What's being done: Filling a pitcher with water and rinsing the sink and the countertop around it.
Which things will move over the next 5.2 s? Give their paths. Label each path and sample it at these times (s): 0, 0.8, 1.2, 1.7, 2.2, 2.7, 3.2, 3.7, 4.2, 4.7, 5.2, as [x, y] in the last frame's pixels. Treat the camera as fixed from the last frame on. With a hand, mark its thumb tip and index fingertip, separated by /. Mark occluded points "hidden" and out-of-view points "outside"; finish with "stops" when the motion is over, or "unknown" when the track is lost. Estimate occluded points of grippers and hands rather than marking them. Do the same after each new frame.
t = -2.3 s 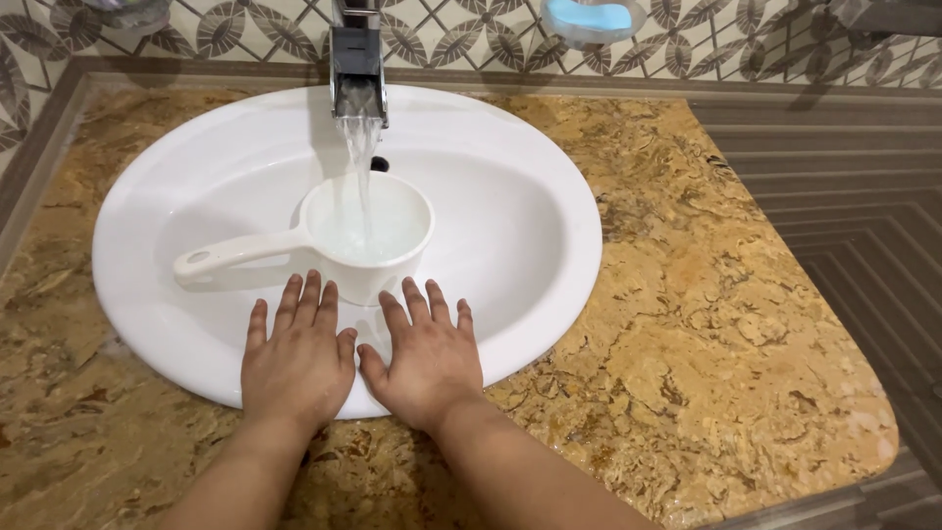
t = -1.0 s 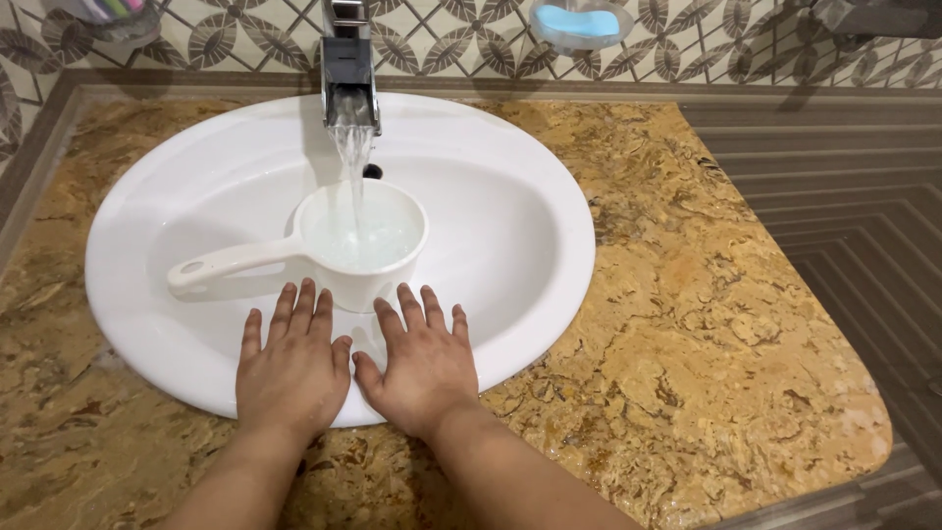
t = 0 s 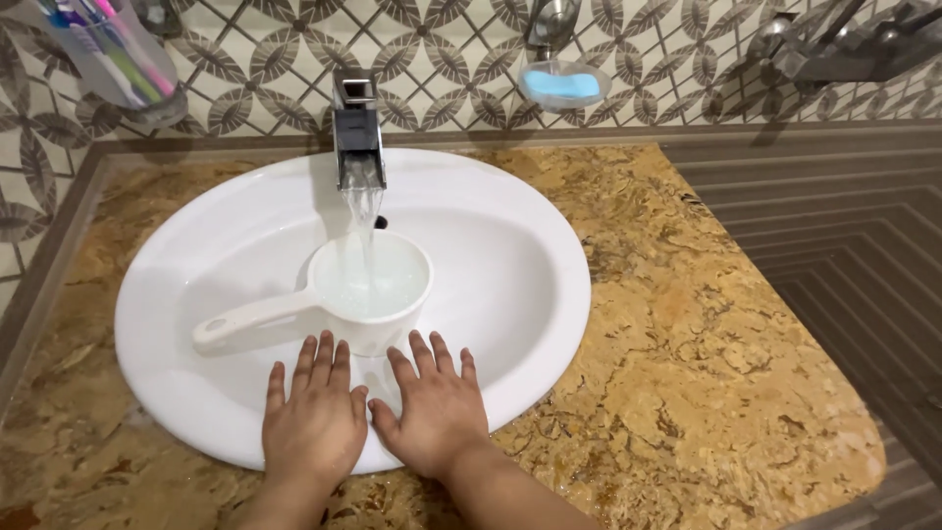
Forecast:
white plastic dipper pitcher with long handle: [368, 290] [368, 290] [368, 290] [368, 290] [360, 296] [372, 303] [266, 285] [199, 175] [181, 161] [143, 154] [137, 143]
chrome faucet lever: [355, 88] [355, 88] [347, 102] [360, 134] stops
left hand: [359, 390]/[337, 344] [335, 223]/[324, 174] [334, 210]/[336, 162] [306, 295]/[283, 245] [315, 332]/[295, 319] [264, 325]/[268, 297] [139, 278]/[152, 234] [103, 208]/[98, 169] [86, 196]/[71, 152] [63, 199]/[51, 162] [70, 200]/[56, 165]
right hand: [377, 407]/[397, 349] [352, 186]/[358, 109] [336, 163]/[343, 105] [329, 268]/[360, 272] [319, 315]/[318, 343] [340, 336]/[344, 352] [231, 326]/[236, 343] [166, 184]/[163, 197] [150, 136]/[148, 149] [119, 129]/[115, 141] [113, 125]/[109, 138]

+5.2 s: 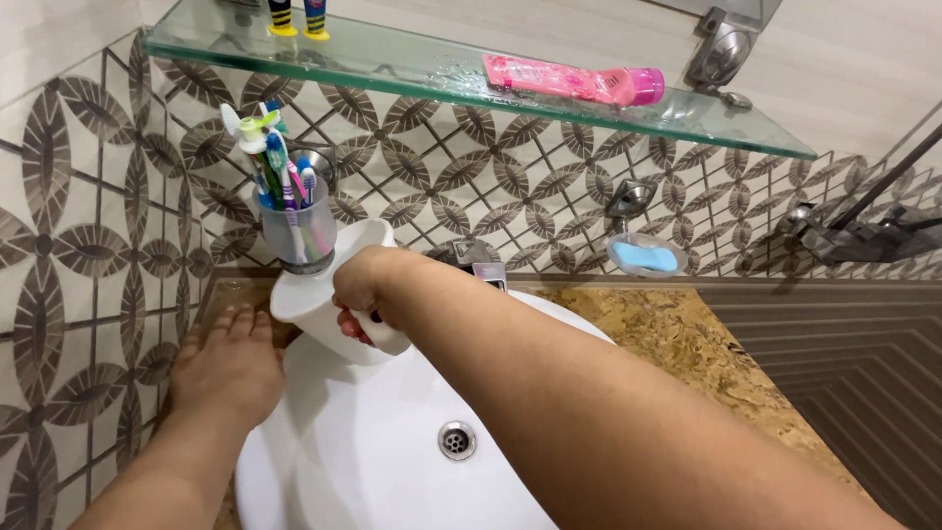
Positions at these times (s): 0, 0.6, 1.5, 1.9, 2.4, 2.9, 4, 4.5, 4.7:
white plastic dipper pitcher with long handle: [330, 294] [333, 319] [328, 448] [321, 460] [324, 491] outside outside hidden hidden
left hand: [276, 348]/[257, 311] [280, 362]/[260, 323] [257, 431]/[234, 384] [246, 440]/[224, 396] [237, 456]/[213, 408] [223, 520]/[207, 460] outside outside outside
right hand: [340, 295]/[336, 305] [348, 317]/[336, 327] [337, 385]/[333, 393] [330, 394]/[323, 405] [333, 402]/[330, 419] [347, 474]/[346, 489] outside outside outside

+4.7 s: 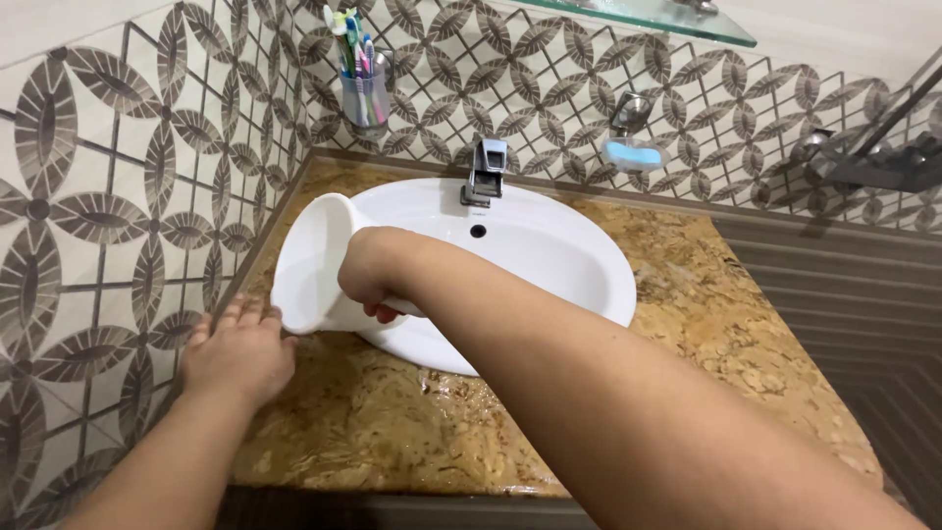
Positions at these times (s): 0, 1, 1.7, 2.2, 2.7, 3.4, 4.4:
white plastic dipper pitcher with long handle: [327, 269] [279, 299] [332, 312] [436, 329] [545, 355] [660, 368] [747, 399]
left hand: [288, 337]/[270, 305] [266, 378]/[233, 336] [284, 373]/[254, 337] [360, 380]/[337, 335] [444, 396]/[423, 351] [526, 404]/[509, 356] [591, 431]/[570, 380]
right hand: [369, 285]/[366, 307] [331, 337]/[335, 348] [380, 351]/[378, 368] [478, 369]/[476, 383] [602, 406]/[586, 413] [713, 422]/[694, 430] [805, 461]/[789, 467]

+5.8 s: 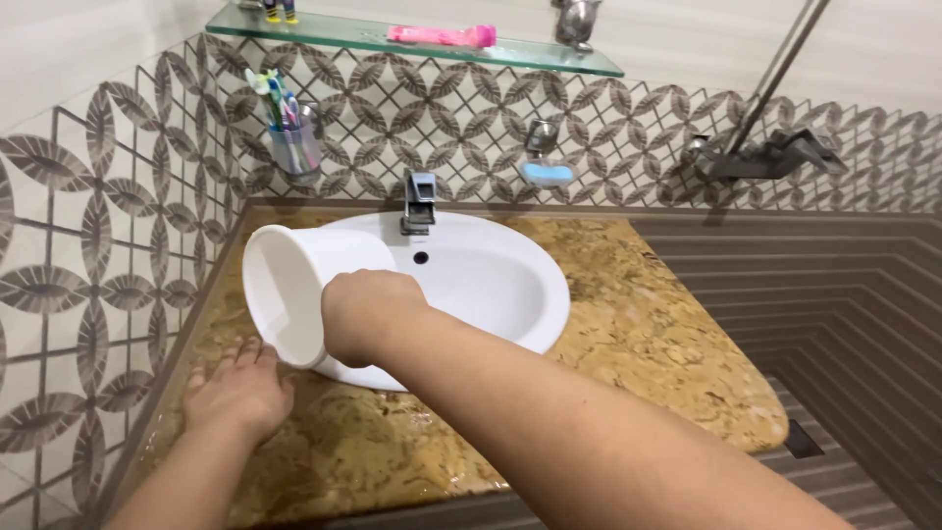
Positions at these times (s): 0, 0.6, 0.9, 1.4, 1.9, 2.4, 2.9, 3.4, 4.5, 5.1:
white plastic dipper pitcher with long handle: [312, 287] [262, 243] [260, 225] [244, 170] [292, 197] [379, 245] [412, 284] [413, 288] [415, 296] [415, 296]
left hand: [286, 378]/[262, 341] [246, 324]/[225, 298] [246, 304]/[226, 280] [247, 289]/[227, 265] [294, 291]/[275, 263] [374, 309]/[354, 296] [399, 313]/[381, 305] [422, 277]/[402, 266] [401, 245]/[417, 250] [416, 266]/[419, 261]
right hand: [359, 336]/[354, 331] [287, 285]/[289, 268] [282, 267]/[286, 250] [279, 239]/[279, 218] [321, 264]/[323, 237] [425, 278]/[423, 265] [455, 295]/[459, 299] [439, 296]/[455, 302] [414, 239]/[412, 238] [428, 239]/[418, 248]

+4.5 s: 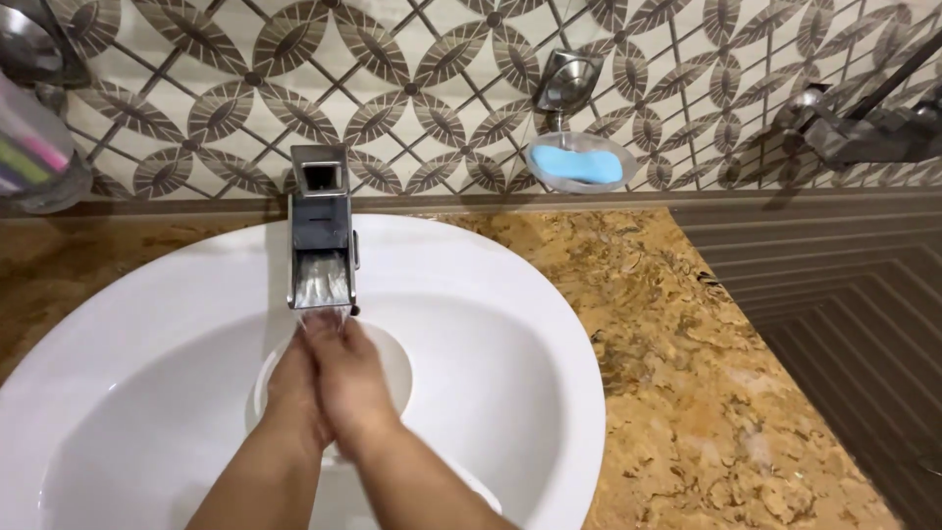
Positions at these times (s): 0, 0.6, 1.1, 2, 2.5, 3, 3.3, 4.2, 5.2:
left hand: [305, 318]/[339, 318] [334, 368]/[340, 355] [289, 324]/[334, 343] [296, 497]/[269, 432] outside/[258, 507] outside/[253, 522] outside/[253, 511] outside/[253, 512] outside/[255, 517]
right hand: [322, 332]/[322, 317] [354, 318]/[332, 347] [307, 366]/[300, 350] [304, 506]/[333, 434] outside/[344, 516] outside outside/[356, 527] outside/[365, 523] outside/[369, 524]

